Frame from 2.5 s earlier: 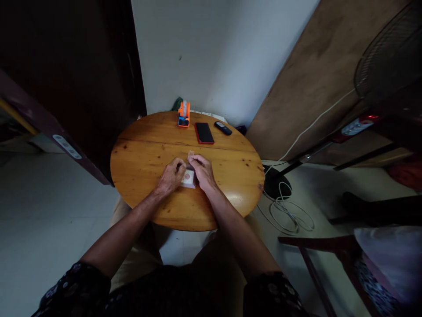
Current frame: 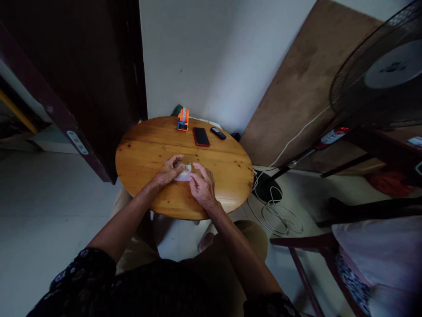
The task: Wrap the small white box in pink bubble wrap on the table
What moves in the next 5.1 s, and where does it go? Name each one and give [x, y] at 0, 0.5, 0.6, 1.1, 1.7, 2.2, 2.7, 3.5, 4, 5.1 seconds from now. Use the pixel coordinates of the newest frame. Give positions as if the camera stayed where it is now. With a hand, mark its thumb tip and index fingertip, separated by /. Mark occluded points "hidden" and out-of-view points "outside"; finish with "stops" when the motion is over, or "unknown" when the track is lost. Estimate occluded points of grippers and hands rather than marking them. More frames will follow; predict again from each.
small white box with red logo: [185, 173] [184, 173] [183, 173] [184, 172] [183, 171] [185, 168] [191, 167] [190, 166] [192, 171] [192, 171]
pink bubble wrap sheet: [184, 173] [184, 173] [183, 173] [183, 172] [183, 172] [184, 169] [189, 168] [189, 165] [192, 166] [192, 163]
left hand: [185, 167]/[183, 158] [185, 167]/[182, 158] [185, 167]/[182, 158] [181, 161]/[180, 157] [177, 160]/[173, 157] [178, 163]/[176, 158] [185, 169]/[183, 154] [190, 169]/[185, 155] [188, 163]/[186, 153] [181, 161]/[181, 153]
right hand: [191, 178]/[185, 172] [190, 179]/[186, 169] [190, 179]/[185, 169] [195, 176]/[192, 169] [190, 178]/[198, 158] [187, 175]/[190, 154] [195, 169]/[192, 161] [196, 146]/[193, 149] [200, 133]/[195, 135] [206, 157]/[207, 162]

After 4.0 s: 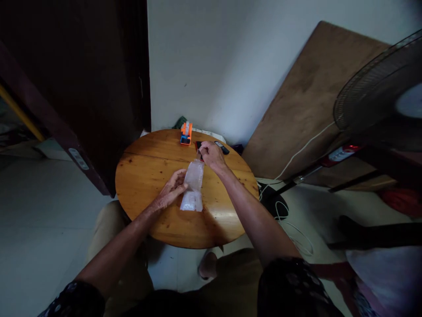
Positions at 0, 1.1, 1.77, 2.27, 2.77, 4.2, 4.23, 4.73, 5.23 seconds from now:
pink bubble wrap sheet: [193, 186] [193, 182] [192, 181] [189, 184] [190, 190] [189, 193] [189, 192] [185, 192] [184, 199]
left hand: [188, 184]/[187, 171] [181, 180]/[182, 171] [171, 177]/[170, 179] [168, 175]/[167, 171] [166, 173]/[165, 169] [173, 192]/[177, 188] [172, 194]/[177, 188] [173, 182]/[177, 173] unknown
right hand: [202, 150]/[198, 152] [208, 176]/[209, 181] [213, 176]/[211, 175] [210, 177]/[209, 173] [193, 239]/[185, 235] [199, 202]/[196, 191] [199, 201]/[196, 190] [200, 197]/[199, 190] [201, 199]/[201, 198]

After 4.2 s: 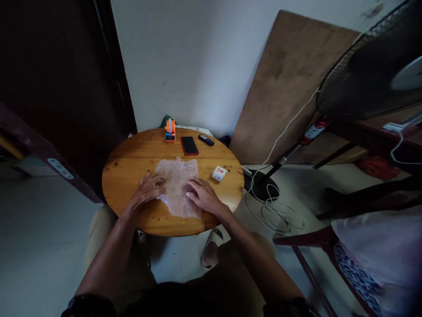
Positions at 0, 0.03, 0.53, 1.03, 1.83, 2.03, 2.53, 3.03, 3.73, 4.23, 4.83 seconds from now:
small white box with red logo: [219, 174] [219, 174] [219, 174] [219, 174] [219, 174] [219, 174] [219, 174] [216, 176] [196, 168] [177, 182] [177, 182]
left hand: [163, 188]/[167, 183] [162, 190]/[167, 184] [162, 178]/[165, 169] unknown
right hand: [188, 193]/[185, 183] [188, 192]/[185, 182] [189, 188]/[188, 182] [190, 190]/[190, 190] [192, 188]/[191, 185] [192, 189]/[191, 184] [190, 189]/[189, 187] [210, 177]/[212, 167] [200, 176]/[199, 162] [182, 189]/[180, 172] [182, 188]/[179, 176]

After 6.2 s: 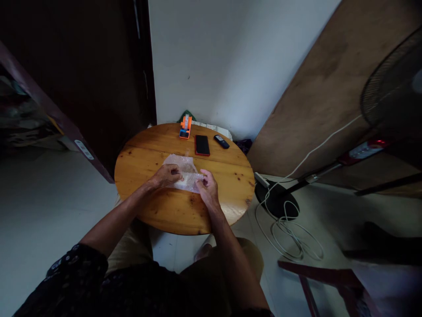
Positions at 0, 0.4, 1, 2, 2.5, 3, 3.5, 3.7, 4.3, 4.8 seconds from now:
left hand: [181, 177]/[179, 178] [181, 178]/[178, 178] [172, 176]/[174, 173] [165, 177]/[163, 177] [171, 175]/[167, 176] [178, 177]/[178, 178] [182, 183]/[182, 180] [182, 184]/[183, 178] [183, 185]/[183, 184] [183, 183]/[184, 184]
right hand: [197, 180]/[199, 170] [197, 181]/[198, 171] [181, 188]/[178, 180] [175, 186]/[174, 181] [175, 186]/[175, 181] [185, 187]/[181, 178] [195, 183]/[189, 172] [199, 182]/[198, 172] [197, 183]/[199, 175] [188, 175]/[188, 171]

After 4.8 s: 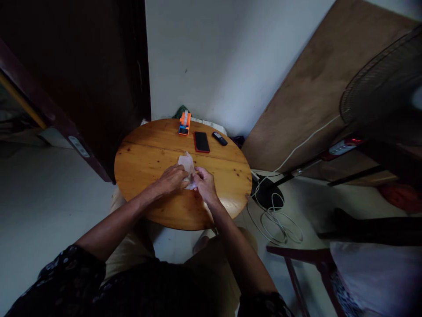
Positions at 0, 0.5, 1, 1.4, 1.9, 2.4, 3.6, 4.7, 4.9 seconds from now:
pink bubble wrap sheet: [187, 172] [186, 170] [185, 169] [185, 171] [185, 171] [186, 167] [185, 183] stops
left hand: [188, 181]/[188, 181] [185, 182]/[190, 178] [186, 180]/[188, 173] [186, 181]/[192, 169] [186, 181]/[191, 175] [186, 181]/[191, 175] [178, 188]/[186, 176] [182, 177]/[179, 171] [182, 179]/[181, 177]
right hand: [192, 173]/[191, 169] [192, 177]/[187, 169] [192, 179]/[185, 167] [198, 175]/[192, 163] [197, 167]/[197, 162] [187, 159]/[187, 159] [190, 189]/[182, 181] [193, 179]/[195, 170] [192, 183]/[191, 178]

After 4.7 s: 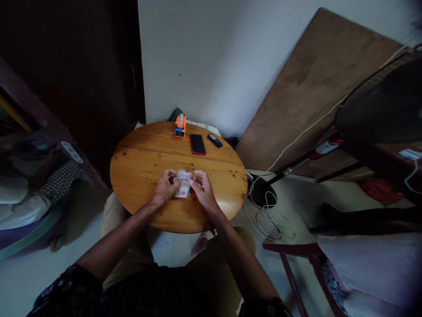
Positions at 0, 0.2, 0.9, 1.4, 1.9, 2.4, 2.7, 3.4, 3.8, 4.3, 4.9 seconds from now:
small white box with red logo: [183, 189] [182, 190] [182, 191] [183, 190] [183, 190] [183, 190] [182, 189] [183, 186] [182, 182] [178, 177] [180, 177]
pink bubble wrap sheet: [183, 184] [183, 186] [182, 185] [183, 184] [183, 185] [182, 186] [182, 186] [183, 182] [181, 179] [178, 177] [179, 176]
left hand: [180, 180]/[176, 174] [180, 182]/[179, 179] [181, 184]/[181, 182] [181, 184]/[183, 184] [181, 183]/[182, 184] [181, 183]/[179, 177] [181, 183]/[180, 179] [184, 183]/[184, 175] [180, 178]/[181, 173] [176, 172]/[176, 169] [177, 178]/[177, 171]
right hand: [190, 181]/[192, 173] [190, 185]/[189, 180] [187, 184]/[181, 183] [191, 181]/[189, 176] [184, 174]/[185, 174] [184, 183]/[183, 180] [183, 194]/[180, 180] [183, 169]/[183, 172] [184, 169]/[183, 170] [179, 166]/[177, 168] [183, 169]/[179, 170]

